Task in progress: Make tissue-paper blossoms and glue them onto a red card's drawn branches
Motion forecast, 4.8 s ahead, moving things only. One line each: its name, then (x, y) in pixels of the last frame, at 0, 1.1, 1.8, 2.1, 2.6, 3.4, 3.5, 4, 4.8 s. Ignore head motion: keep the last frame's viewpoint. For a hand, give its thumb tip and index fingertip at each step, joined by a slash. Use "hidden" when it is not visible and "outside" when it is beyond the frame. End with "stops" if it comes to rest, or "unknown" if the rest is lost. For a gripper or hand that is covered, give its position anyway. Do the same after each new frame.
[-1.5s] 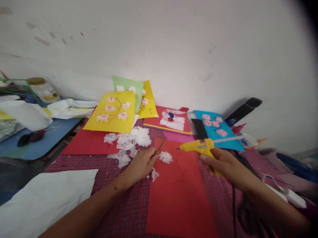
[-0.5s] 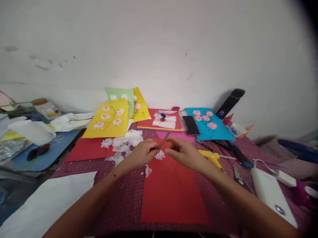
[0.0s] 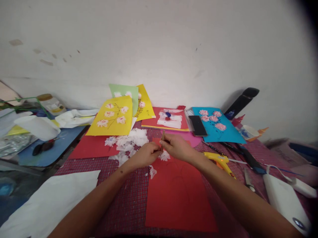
wooden pencil: (163, 138) (162, 142) (161, 143) (161, 143) (162, 143) (166, 143) (170, 144) (198, 185) (199, 176)
left hand: (160, 152)/(160, 156) (156, 155)/(160, 157) (158, 155)/(160, 158) (158, 156)/(160, 158) (158, 156)/(160, 157) (155, 158)/(158, 156) (155, 157)/(159, 155) (155, 159)/(166, 157) (165, 161)/(164, 150)
right hand: (162, 142)/(164, 147) (163, 148)/(163, 152) (161, 148)/(162, 152) (163, 147)/(161, 151) (164, 149)/(159, 149) (169, 141)/(164, 144) (176, 142)/(169, 144) (196, 192)/(192, 186) (197, 181)/(194, 177)

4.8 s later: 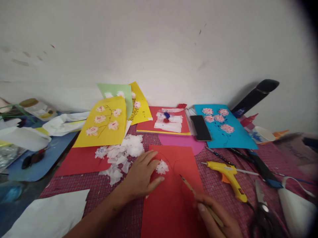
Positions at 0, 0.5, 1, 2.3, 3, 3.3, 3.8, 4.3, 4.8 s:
wooden pencil: (201, 200) (187, 171) (194, 165) (199, 188) (196, 189) (197, 188) (185, 186) (194, 195) (196, 200)
left hand: (161, 179)/(161, 164) (160, 181)/(161, 163) (143, 165)/(151, 149) (159, 167)/(164, 167) (157, 161)/(160, 163) (156, 161)/(159, 164) (155, 163)/(159, 166) (155, 169)/(160, 168) (156, 166)/(162, 165)
right hand: (199, 208)/(195, 200) (186, 173)/(181, 169) (204, 176)/(201, 170) (200, 191)/(196, 184) (199, 193)/(195, 186) (199, 193)/(192, 184) (185, 195)/(178, 185) (204, 228)/(197, 206) (257, 229)/(262, 217)

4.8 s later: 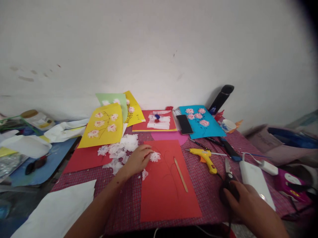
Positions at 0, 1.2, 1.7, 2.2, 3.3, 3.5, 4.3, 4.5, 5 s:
black-handled scissors: (230, 177) (232, 182) (250, 204) (215, 183) (193, 171) (188, 175) (171, 168) (170, 167) (168, 166)
left hand: (151, 154)/(156, 153) (150, 155)/(155, 155) (150, 154)/(153, 154) (169, 183)/(171, 171) (154, 157)/(158, 158) (153, 157)/(155, 160) (152, 155)/(155, 157) stops
right hand: (226, 191)/(231, 184) (235, 197)/(239, 197) (260, 215)/(254, 209) (225, 214)/(208, 197) (199, 191)/(194, 169) (197, 194)/(192, 173) (182, 179)/(176, 165) (180, 178)/(175, 165) (178, 174)/(173, 167)

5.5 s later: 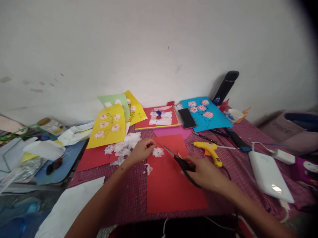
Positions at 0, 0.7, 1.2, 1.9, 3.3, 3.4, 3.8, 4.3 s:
black-handled scissors: (172, 160) (176, 161) (172, 159) (170, 155) (177, 157) (179, 158) (196, 166) (210, 169)
left hand: (153, 146)/(155, 148) (153, 146)/(157, 147) (152, 148)/(156, 148) (152, 148)/(156, 148) (151, 151)/(153, 154) (150, 153)/(152, 155) (151, 146)/(155, 148) (160, 146)/(160, 148)

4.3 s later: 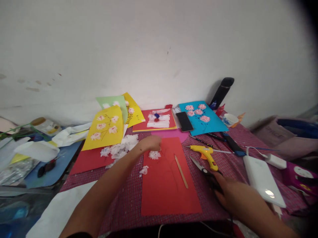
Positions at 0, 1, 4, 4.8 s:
black-handled scissors: (206, 173) (201, 169) (226, 174) (226, 174)
small white tissue scrap: (144, 170) (144, 170) (138, 170) hidden
left hand: (158, 149)/(157, 151) (155, 143)/(154, 145) (137, 169)/(136, 174) (117, 177)/(119, 177)
right hand: (219, 189)/(212, 173) (212, 184)/(207, 172) unknown

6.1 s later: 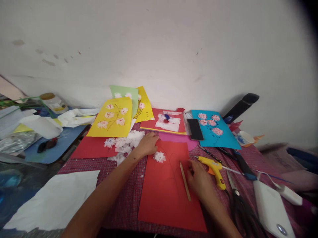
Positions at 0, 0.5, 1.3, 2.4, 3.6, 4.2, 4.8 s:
yellow hot glue gun: (215, 166) (215, 166) (216, 161) (182, 161) (186, 149) (189, 149) (190, 149)
left hand: (156, 146)/(159, 142) (155, 146)/(156, 145) (157, 144)/(157, 138) (154, 150)/(154, 134) (145, 177)/(145, 179) (135, 161)/(143, 155) (169, 155)/(168, 158)
right hand: (191, 171)/(186, 163) (218, 182)/(220, 176) (217, 174)/(215, 171) (186, 170)/(188, 167) (183, 157)/(186, 157) (187, 155)/(188, 159) (187, 154)/(188, 158)

